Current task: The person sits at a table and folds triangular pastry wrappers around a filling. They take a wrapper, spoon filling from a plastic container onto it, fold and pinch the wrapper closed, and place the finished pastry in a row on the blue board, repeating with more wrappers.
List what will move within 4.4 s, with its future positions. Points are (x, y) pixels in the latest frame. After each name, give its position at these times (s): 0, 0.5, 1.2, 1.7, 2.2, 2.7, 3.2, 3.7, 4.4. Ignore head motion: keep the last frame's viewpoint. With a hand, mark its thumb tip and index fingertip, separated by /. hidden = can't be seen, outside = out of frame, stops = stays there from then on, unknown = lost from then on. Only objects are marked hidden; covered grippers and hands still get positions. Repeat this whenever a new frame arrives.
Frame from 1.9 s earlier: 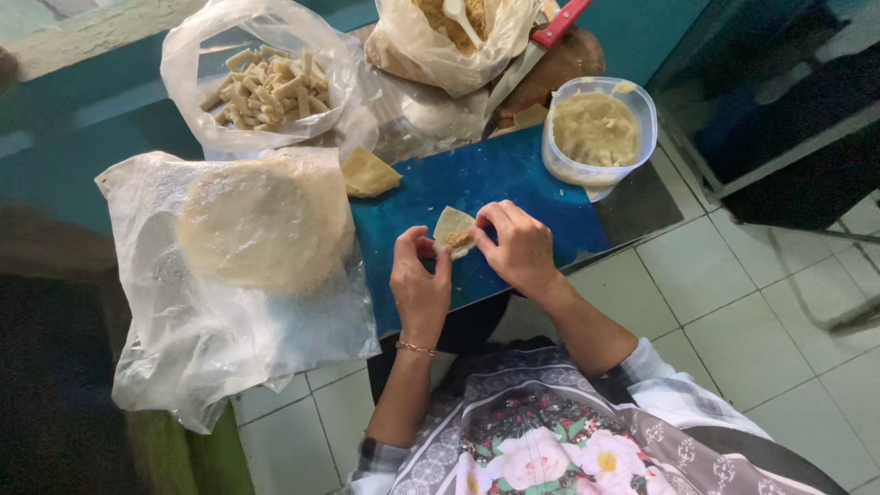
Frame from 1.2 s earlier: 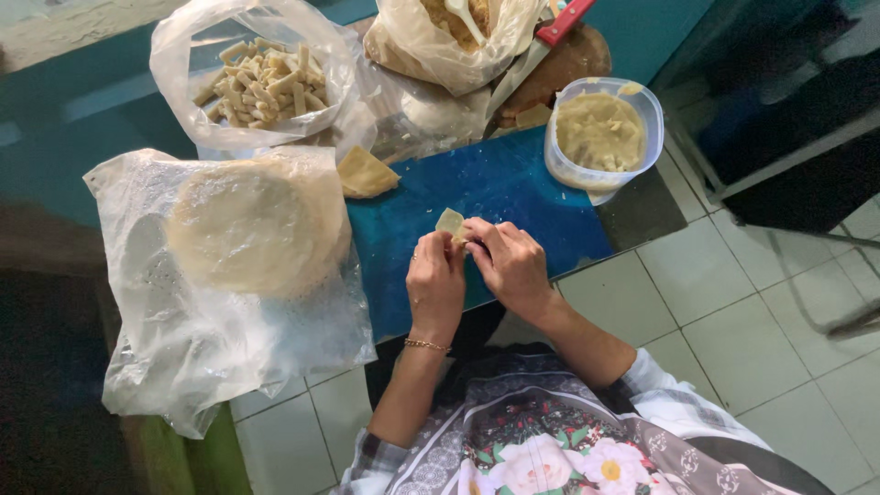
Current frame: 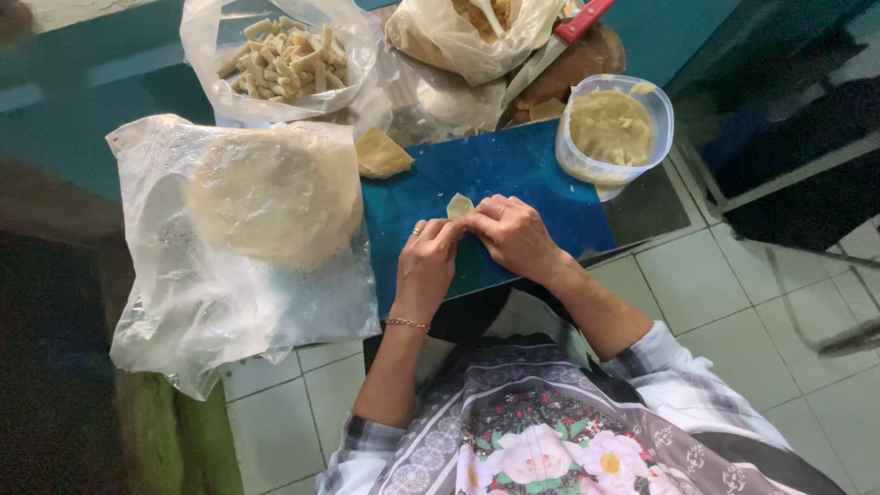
small filled pastry roll: (459, 210) (467, 222) (465, 219) (467, 217) (458, 202) (357, 59) hidden hidden hidden
left hand: (460, 237)/(461, 231) (463, 231)/(456, 228) (461, 228)/(458, 228) (463, 232)/(462, 222) (435, 233)/(435, 214) (437, 238)/(443, 226) (431, 242)/(430, 230) (431, 176)/(401, 131) (421, 202)/(436, 183)
right hand: (475, 232)/(467, 225) (478, 236)/(476, 230) (472, 227)/(477, 223) (477, 225)/(472, 217) (463, 243)/(459, 189) (370, 56)/(354, 47) (393, 172)/(384, 145) (398, 124)/(393, 116) (452, 208)/(440, 185)

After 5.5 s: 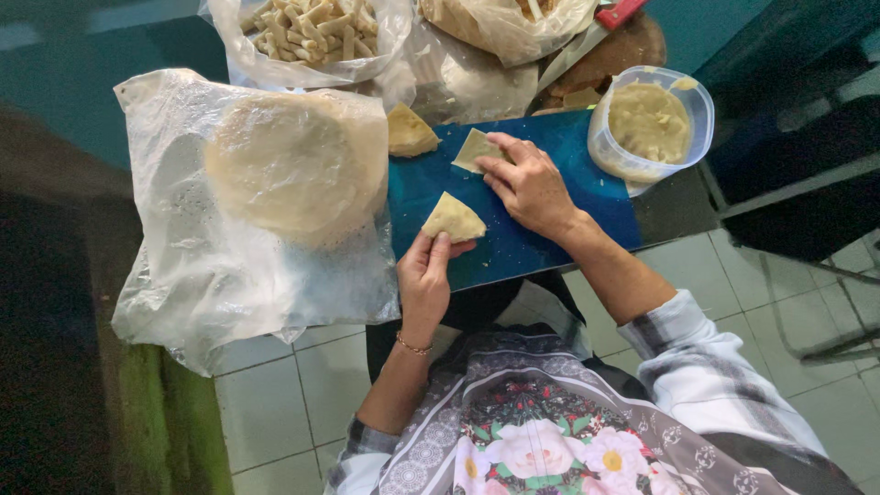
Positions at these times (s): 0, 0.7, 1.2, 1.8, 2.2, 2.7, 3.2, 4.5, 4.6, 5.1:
thin triangular pastry wrapper: hidden hidden hidden hidden hidden hidden (502, 238) (475, 178) stops
thin triangular pastry wrapper: (452, 220) (455, 226) (457, 231) (464, 232) (465, 241) (477, 264) (464, 267) (460, 274) (463, 272) (471, 241)
left hand: (444, 234)/(456, 220) (455, 240)/(461, 233) (459, 245)/(458, 240) (470, 255)/(468, 243) (465, 252)/(463, 255) (467, 260)/(462, 264) (449, 276)/(454, 275) (455, 272)/(455, 276) (457, 271)/(457, 271) (465, 245)/(473, 237)
right hand: (486, 177)/(479, 156) (478, 236)/(473, 230) (477, 249)/(475, 240) (480, 248)/(481, 242) (482, 263)/(480, 241) (492, 247)/(487, 238) (520, 222)/(510, 218) (484, 202)/(487, 178) (484, 198)/(487, 180) (493, 197)/(493, 186)

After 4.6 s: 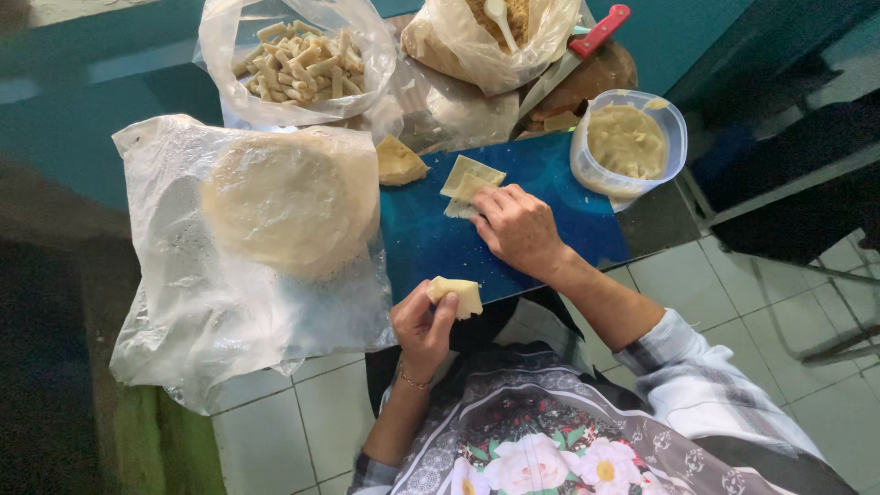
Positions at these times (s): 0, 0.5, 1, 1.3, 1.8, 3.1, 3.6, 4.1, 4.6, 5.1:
thin triangular pastry wrapper: hidden hidden (487, 251) (494, 173) (478, 221) stops
thin triangular pastry wrapper: (457, 294) (464, 262) (464, 290) (452, 291) (459, 283) (500, 272) (492, 297) (502, 288) (492, 227) (489, 233)
left hand: (451, 293)/(451, 294) (458, 267)/(465, 259) (446, 291)/(454, 287) (441, 294)/(452, 285) (454, 293)/(460, 284) (472, 283)/(475, 288) (461, 297)/(475, 302) (457, 294)/(472, 299) (436, 285)/(448, 288) (482, 258)/(475, 247)
right hand: (474, 220)/(476, 203) (482, 220)/(481, 209) (501, 241)/(490, 238) (515, 188)/(509, 177) (501, 242)/(479, 228) (508, 256)/(503, 253) (517, 279)/(513, 268) (517, 277)/(511, 270) (494, 250)/(488, 240) (499, 252)/(495, 228)

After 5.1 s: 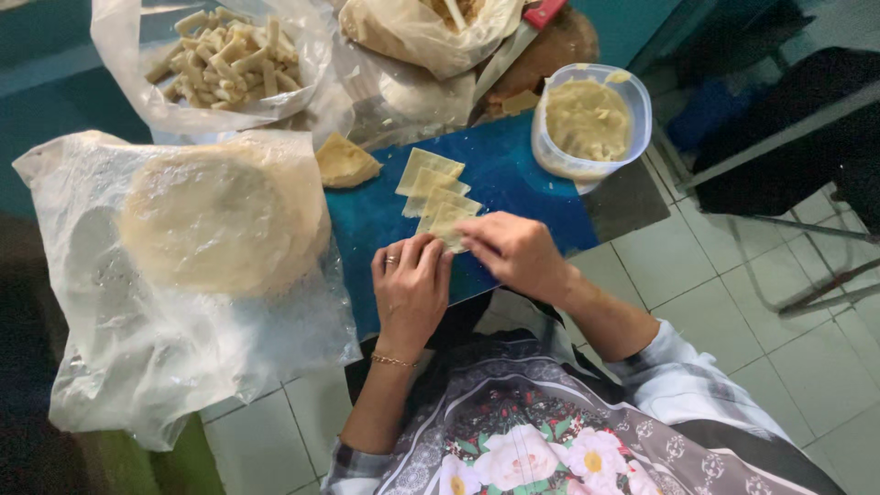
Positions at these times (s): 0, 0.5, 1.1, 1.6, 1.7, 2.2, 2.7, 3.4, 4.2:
right hand: (468, 242)/(461, 218) (580, 178)/(571, 158) (501, 197)/(475, 182) (487, 184)/(431, 189) (478, 180)/(425, 180) (468, 146)/(416, 139) (494, 205)/(442, 210) (579, 157)/(599, 113) (594, 190)/(596, 181)

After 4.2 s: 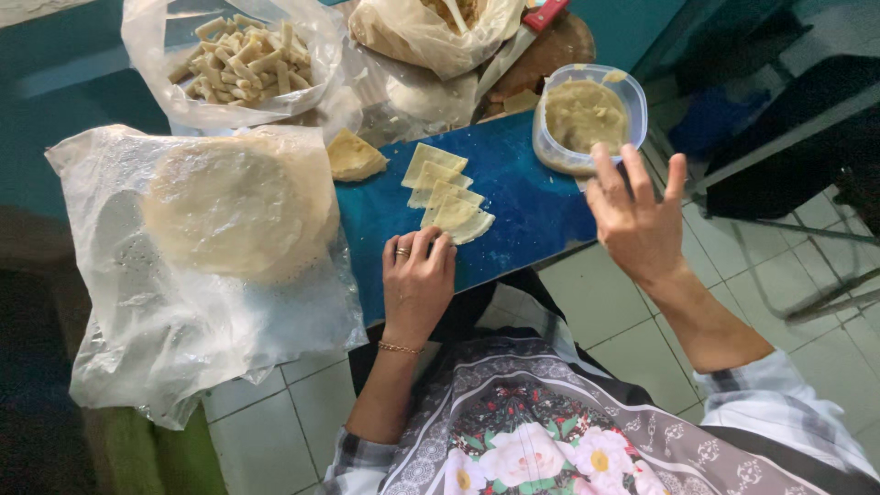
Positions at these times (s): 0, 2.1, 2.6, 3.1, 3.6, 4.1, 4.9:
white plastic spoon: (451, 7) hidden outside outside (454, 12) (465, 47) (466, 213)

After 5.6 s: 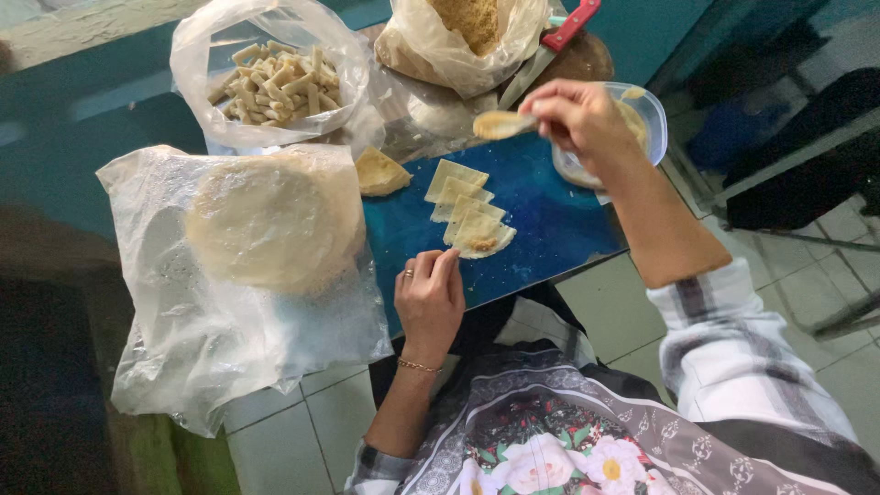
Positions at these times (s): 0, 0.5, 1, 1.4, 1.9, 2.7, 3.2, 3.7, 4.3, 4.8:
thin triangular pastry wrapper: (483, 238) (483, 238) (476, 238) (480, 238) (480, 237) (474, 232) (486, 263) stops
white plastic spoon: (503, 125) (493, 88) (482, 44) (482, 44) hidden hidden hidden hidden hidden hidden
left hand: (455, 264)/(454, 253) (462, 253)/(451, 256) (453, 253)/(443, 257) (461, 258)/(454, 251) (469, 257)/(464, 250) (472, 257)/(471, 250) (481, 282)/(482, 277) (483, 294)/(485, 284) (485, 284)/(479, 278) (485, 281)/(481, 279)
right hand: (541, 107)/(532, 110) (487, 58)/(490, 58) (496, 240)/(507, 231) (499, 245)/(506, 226) (495, 245)/(505, 231) (494, 263)/(481, 249) (496, 285)/(498, 280) stops

